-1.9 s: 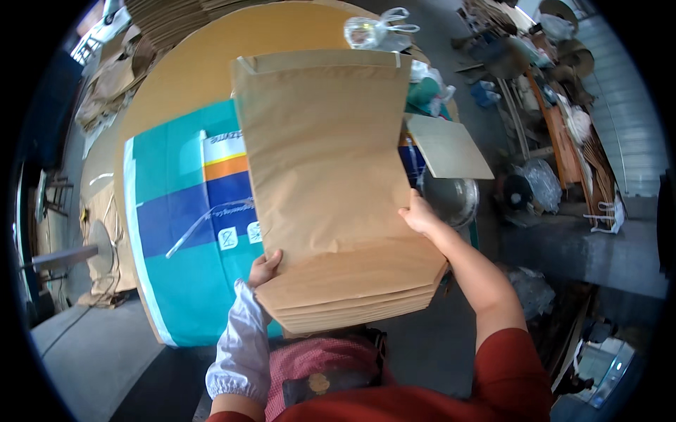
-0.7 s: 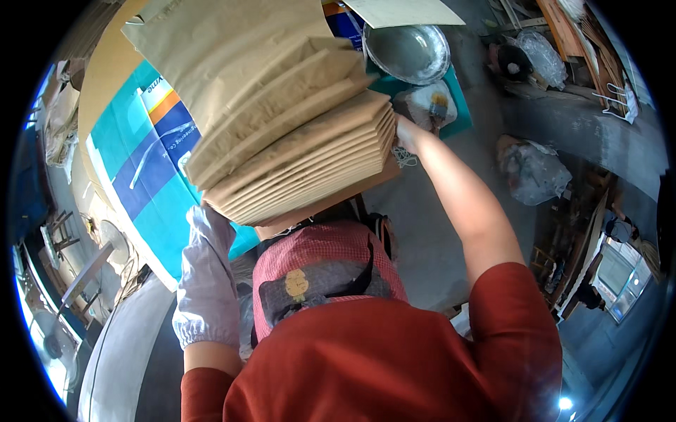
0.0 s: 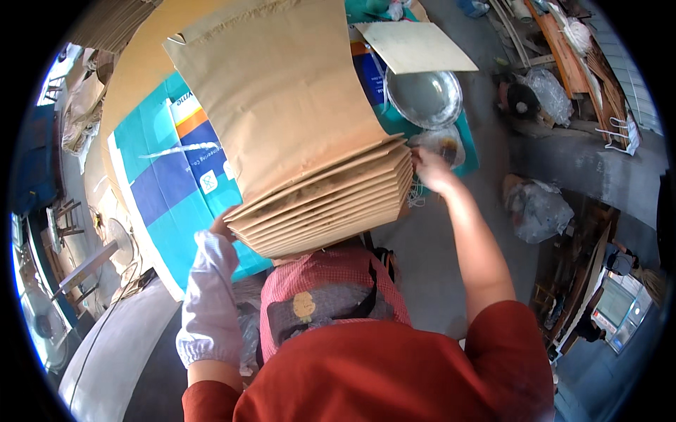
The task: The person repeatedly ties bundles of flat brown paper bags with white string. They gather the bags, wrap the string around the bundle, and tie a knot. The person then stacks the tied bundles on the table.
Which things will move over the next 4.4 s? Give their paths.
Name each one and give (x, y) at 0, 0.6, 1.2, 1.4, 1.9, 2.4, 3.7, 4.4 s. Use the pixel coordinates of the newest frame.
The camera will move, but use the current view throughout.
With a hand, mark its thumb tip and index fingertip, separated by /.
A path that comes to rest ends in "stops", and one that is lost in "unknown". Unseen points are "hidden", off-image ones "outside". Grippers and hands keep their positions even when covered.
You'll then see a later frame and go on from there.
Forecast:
stack of brown paper bags: (290, 121) (296, 121) (294, 116) (294, 117) (288, 117) (288, 122) (273, 119) (236, 156)
white plastic string: (182, 150) (182, 150) (182, 150) (182, 150) (182, 150) (182, 150) (192, 174) (355, 160)
left hand: (232, 200)/(238, 200) (267, 216)/(264, 201) (269, 227)/(249, 214) (268, 221)/(246, 210) (220, 153)/(214, 159) (205, 166)/(206, 165) (178, 180)/(178, 191) (175, 190)/(176, 203)
right hand: (405, 153)/(406, 153) (376, 166)/(388, 145) (372, 183)/(382, 157) (370, 179)/(382, 153) (340, 100)/(359, 100) (345, 106)/(353, 106) (329, 118)/(330, 120) (279, 132)/(298, 129)

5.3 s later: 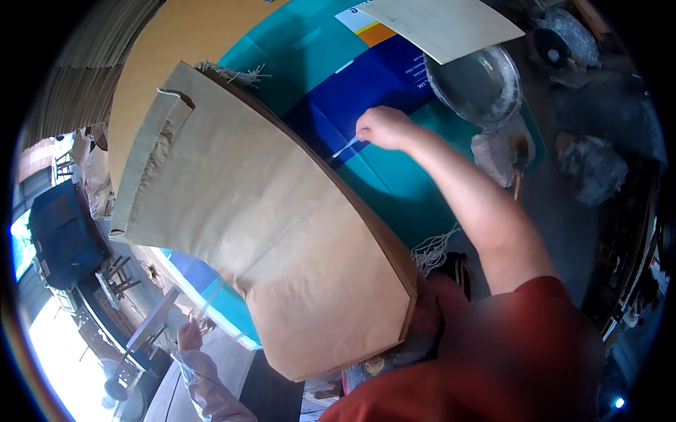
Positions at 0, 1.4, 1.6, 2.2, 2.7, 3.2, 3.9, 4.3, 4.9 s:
white plastic string: (346, 147) (309, 153) (319, 156) (301, 163) (326, 202) (309, 150) (321, 197) (310, 218) (344, 166)
left hand: (194, 320)/(198, 332) (301, 177)/(307, 170) (308, 174)/(313, 169) (312, 165)/(319, 170) (323, 183)/(326, 177) (296, 174)/(307, 188) (313, 209)/(316, 225) (264, 237)/(283, 252) (325, 182)/(327, 176)
right hand: (357, 141)/(362, 143) (346, 171)/(349, 174) (332, 173)/(337, 179) (331, 193)/(342, 198) (316, 168)/(320, 168) (327, 147)/(333, 166) (336, 178)/(332, 204) (307, 179)/(340, 205) (332, 166)/(345, 187)

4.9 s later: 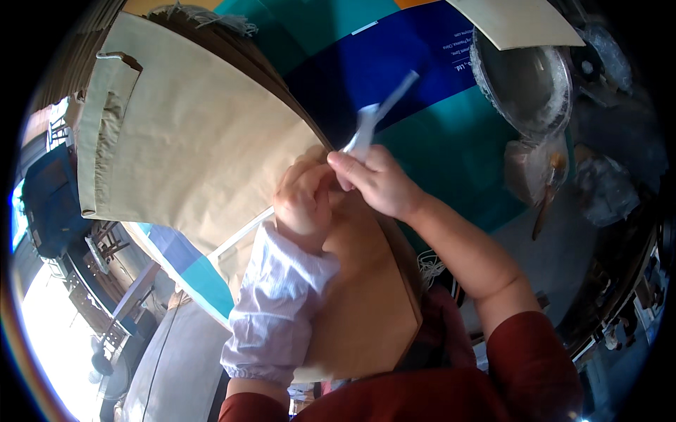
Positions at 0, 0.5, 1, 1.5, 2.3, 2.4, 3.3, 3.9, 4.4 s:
stack of brown paper bags: (259, 190) (259, 190) (259, 190) (259, 190) (259, 190) (259, 190) (264, 193) (264, 194) (240, 261)
white plastic string: (349, 153) (341, 140) (335, 160) (332, 168) (321, 166) (321, 164) (302, 182) (296, 183) (285, 241)
left hand: (322, 172)/(326, 164) (327, 162)/(329, 161) (326, 159)/(331, 157) (316, 155)/(322, 149) (316, 168)/(314, 171) (314, 194)/(309, 200) (214, 228)/(230, 238) (239, 236)/(246, 237) (205, 320)/(207, 308)
right hand: (334, 155)/(347, 183) (333, 154)/(338, 170) (361, 164)/(366, 163) (367, 176)/(365, 170) (330, 150)/(328, 145) (333, 147)/(332, 140) (320, 131)/(343, 144) (334, 123)/(352, 139) (334, 168)/(357, 183)

